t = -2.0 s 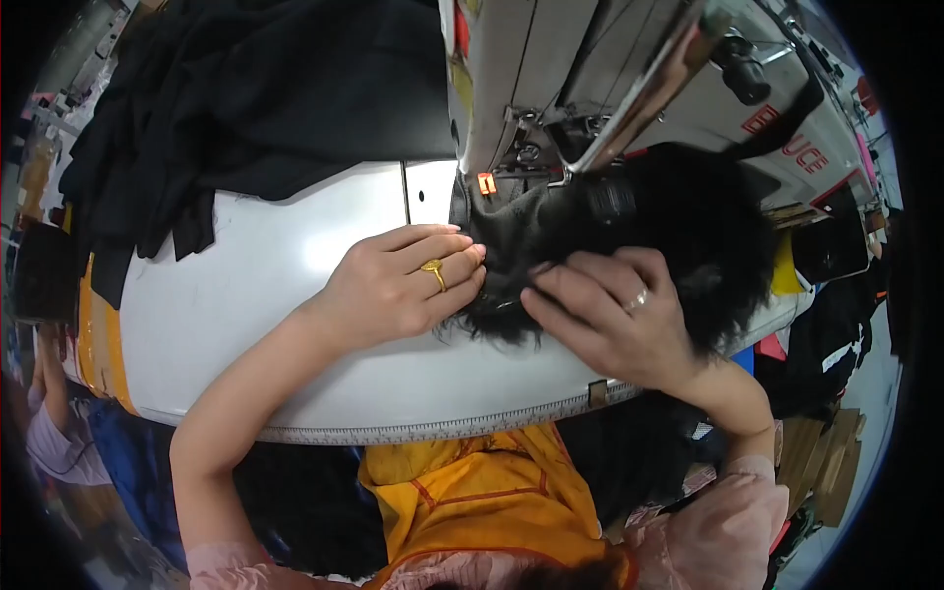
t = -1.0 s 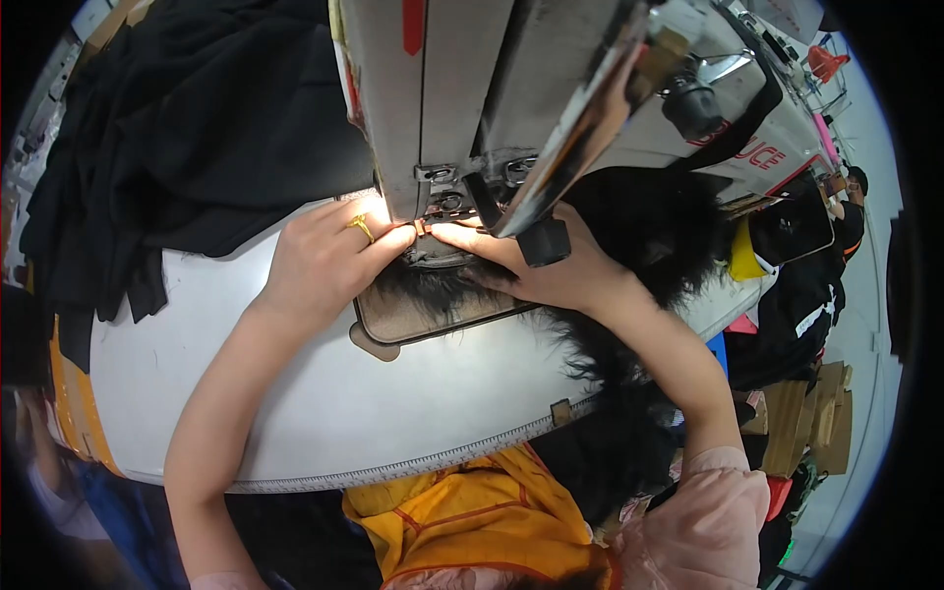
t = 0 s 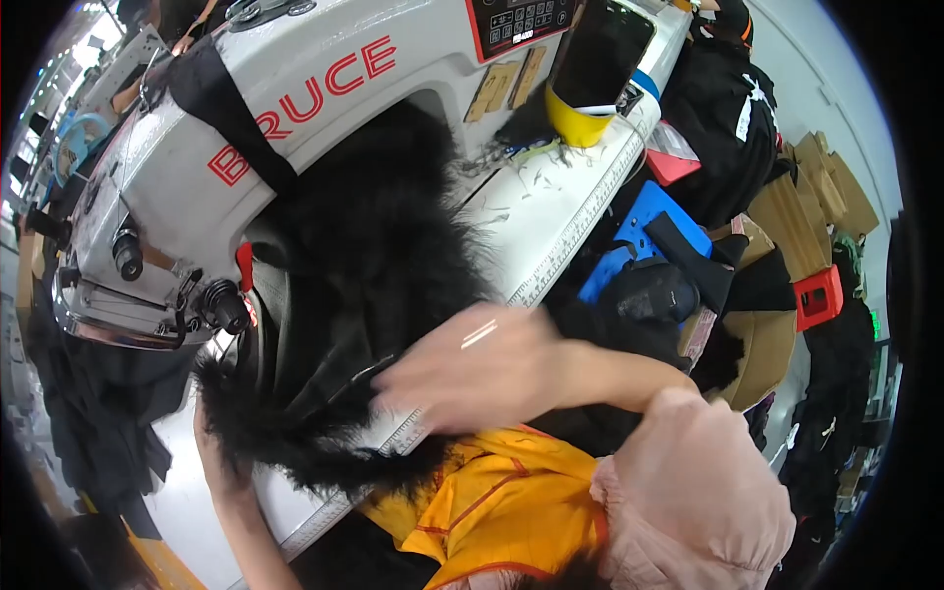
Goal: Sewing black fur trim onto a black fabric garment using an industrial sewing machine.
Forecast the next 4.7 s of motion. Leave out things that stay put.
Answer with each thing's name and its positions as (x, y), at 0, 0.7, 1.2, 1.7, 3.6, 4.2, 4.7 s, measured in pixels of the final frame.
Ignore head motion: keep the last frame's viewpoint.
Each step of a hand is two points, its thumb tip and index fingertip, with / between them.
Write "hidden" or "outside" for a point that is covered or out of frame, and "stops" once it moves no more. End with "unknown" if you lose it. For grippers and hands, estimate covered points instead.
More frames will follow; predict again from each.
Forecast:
black fabric garment: (111, 398) (117, 378) (116, 400) (120, 412) (112, 374) (128, 369) (126, 356)
long black fur trim: (420, 288) (435, 335) (414, 357) (388, 358) (418, 260) (358, 327) (403, 162)
yellow and red scissors: hidden hidden (429, 437) (331, 422) hidden hidden hidden
left hand: (211, 409)/(217, 366) (264, 414)/(240, 376) (266, 412)/(246, 405) (284, 436)/(264, 433) (317, 425)/(309, 397) (264, 384)/(265, 364) (214, 302)/(217, 289)
right hand: (427, 422)/(402, 393) (630, 73)/(630, 58) (464, 488)/(420, 451) (327, 445)/(368, 438) (436, 341)/(348, 349) (412, 277)/(335, 293) (353, 216)/(326, 202)

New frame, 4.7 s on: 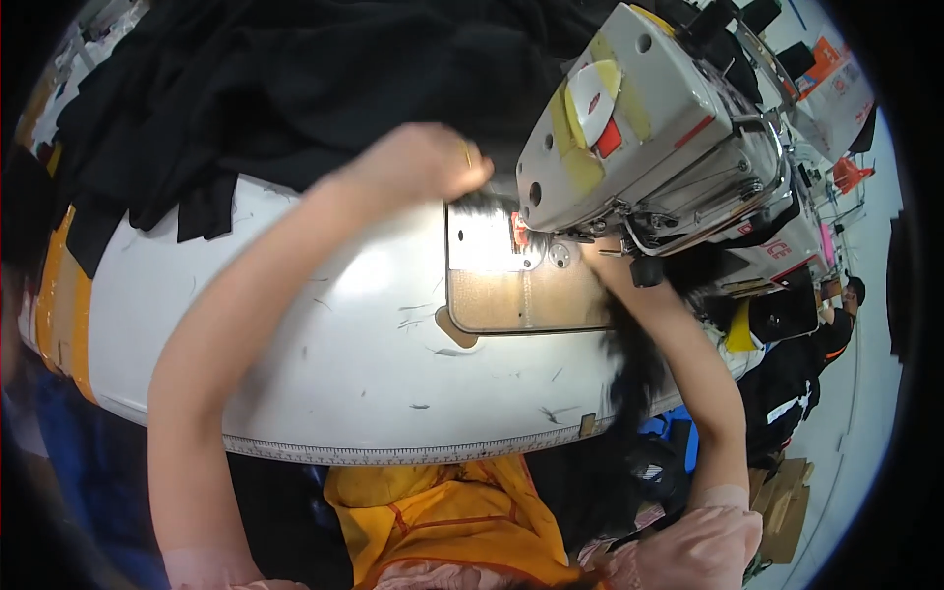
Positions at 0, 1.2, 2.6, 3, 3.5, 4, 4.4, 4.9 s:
black fabric garment: (288, 96) (246, 187) (310, 160) (272, 148) (206, 107) (211, 110) (227, 144) (227, 144)
long black fur trim: (693, 273) (156, 359) hidden hidden hidden (127, 327) stops
short black fur piece: hidden hidden (618, 113) (531, 144) (451, 141) (430, 194) (506, 242) (499, 285)
left hand: (453, 172)/(467, 167) (230, 96)/(252, 55) (184, 188)/(189, 148) (401, 206)/(429, 187) (376, 197)/(383, 159) (271, 313)/(288, 295) (449, 283)/(487, 255) (456, 285)/(475, 268)
right hand: (595, 244)/(589, 214) (705, 457)/(695, 443) (623, 205)/(622, 193) (593, 207)/(598, 194) (535, 213)/(548, 213) (535, 211)/(546, 207) (564, 280)/(545, 258) (555, 300)/(537, 287)

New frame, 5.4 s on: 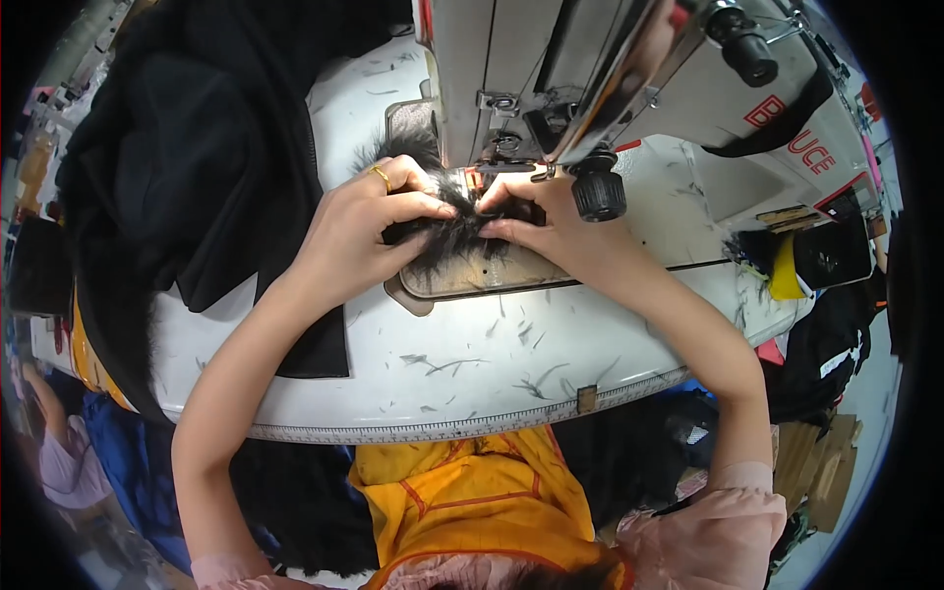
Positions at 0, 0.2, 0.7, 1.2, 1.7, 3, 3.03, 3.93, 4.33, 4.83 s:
black fabric garment: (199, 155) (199, 155) (199, 155) (199, 155) (199, 155) (183, 176) (185, 175) (198, 175) (185, 159) (199, 150)
short black fur piece: (450, 229) (452, 233) (456, 235) (458, 200) (447, 121) (290, 322) (296, 314) (412, 220) (436, 102) (476, 223)
left hand: (429, 233)/(447, 208) (454, 237)/(447, 211) (458, 234)/(446, 213) (446, 189)/(440, 176) (443, 186)/(440, 142) (286, 282)/(297, 235) (286, 282)/(300, 236) (374, 282)/(386, 267) (419, 150)/(428, 145) (431, 236)/(449, 209)
right hand: (487, 240)/(485, 212) (492, 235)/(492, 212) (488, 226)/(496, 207) (500, 196)/(526, 183) (518, 161)/(533, 153) (360, 320)/(357, 305) (367, 313)/(364, 296) (509, 270)/(490, 250) (532, 182)/(511, 159) (523, 222)/(495, 192)

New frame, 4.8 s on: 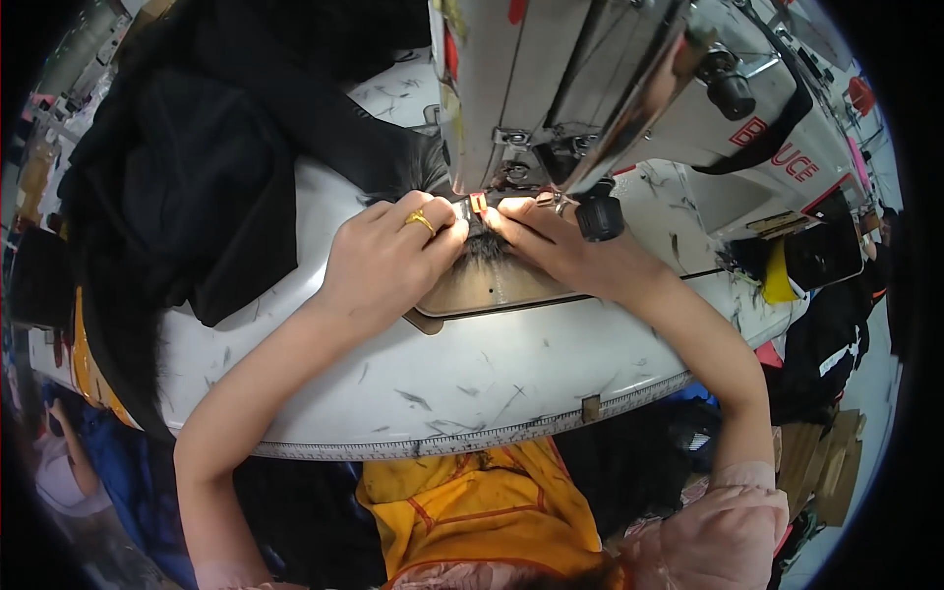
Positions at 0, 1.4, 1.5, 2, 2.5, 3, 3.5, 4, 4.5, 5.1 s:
short black fur piece: (479, 243) (487, 225) (490, 228) (492, 282) (458, 228) (475, 235) (477, 232) (482, 233) (477, 270) (472, 250)
left hand: (437, 257)/(453, 231) (434, 225)/(457, 201) (438, 230)/(463, 208) (441, 302)/(444, 267) (406, 197)/(430, 191) (419, 220)/(448, 211) (423, 220)/(440, 206) (415, 220)/(437, 206) (439, 259)/(455, 235) (414, 225)/(434, 215)
right hand: (524, 242)/(497, 213) (533, 214)/(545, 209) (536, 215)/(546, 208) (524, 280)/(497, 249) (531, 216)/(543, 211) (542, 223)/(555, 221) (544, 226)/(559, 225) (533, 226)/(543, 213) (510, 235)/(499, 226) (531, 237)/(539, 228)

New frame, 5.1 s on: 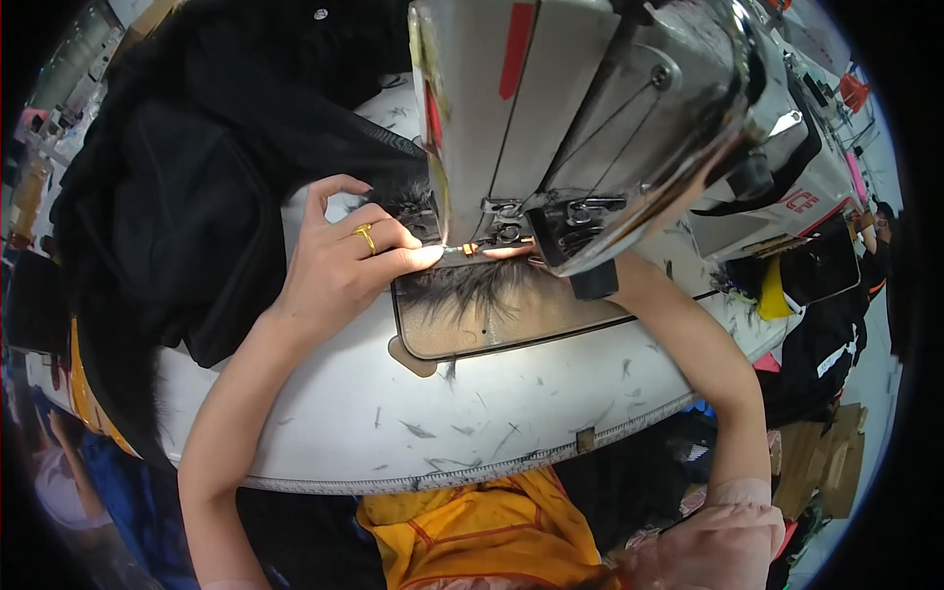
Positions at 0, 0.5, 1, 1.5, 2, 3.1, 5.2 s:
black fabric garment: (192, 184) (196, 199) (185, 219) (185, 223) (184, 200) (185, 231) (213, 225)
short black fur piece: (465, 283) (464, 275) (475, 262) (471, 276) (465, 278) (510, 265) (405, 102)
left hand: (405, 262)/(425, 253) (398, 250)/(439, 242) (437, 276)/(436, 231) (415, 273)/(426, 263) (396, 260)/(437, 250) (449, 291)/(454, 263) (385, 141)/(398, 117)
right hand: (524, 265)/(531, 255) (537, 256)/(554, 255) (518, 241)/(538, 236) (517, 253)/(520, 237) (535, 256)/(551, 250) (510, 274)/(511, 261) (584, 75)/(591, 47)

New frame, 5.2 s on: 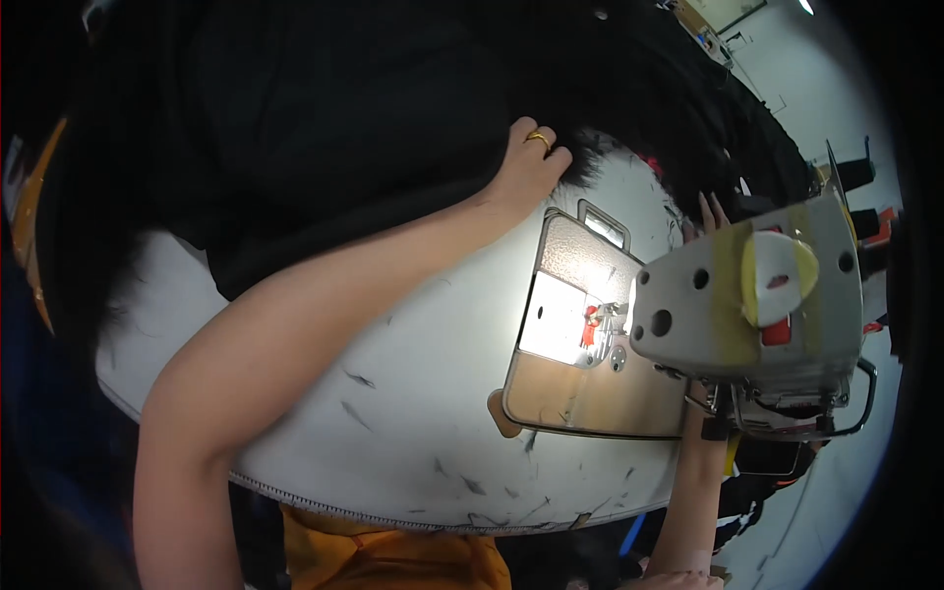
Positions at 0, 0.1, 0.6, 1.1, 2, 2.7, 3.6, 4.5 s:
black fabric garment: (310, 125) (324, 134) (339, 133) (384, 72) (409, 97) (409, 97) (409, 97) (282, 177)
short black fur piece: (578, 155) (585, 159) (585, 160) (575, 173) (543, 212) (543, 212) (543, 212) hidden
short black fur piece: (686, 184) (686, 184) (701, 223) (638, 357) (548, 372) (560, 378) (546, 308) (340, 354)
left hand: (526, 168)/(553, 157) (531, 169)/(554, 160) (534, 176)/(558, 157) (496, 220)/(516, 200) (529, 345)/(554, 338) (525, 358)/(551, 360) (536, 309)/(551, 291) (342, 351)/(355, 271)
right hand: (692, 221)/(709, 202) (694, 205)/(714, 188) (689, 239)/(701, 231) (580, 292)/(587, 267) (572, 385)/(576, 370) (573, 380)/(579, 356) (574, 328)/(589, 335) (646, 331)/(646, 318)

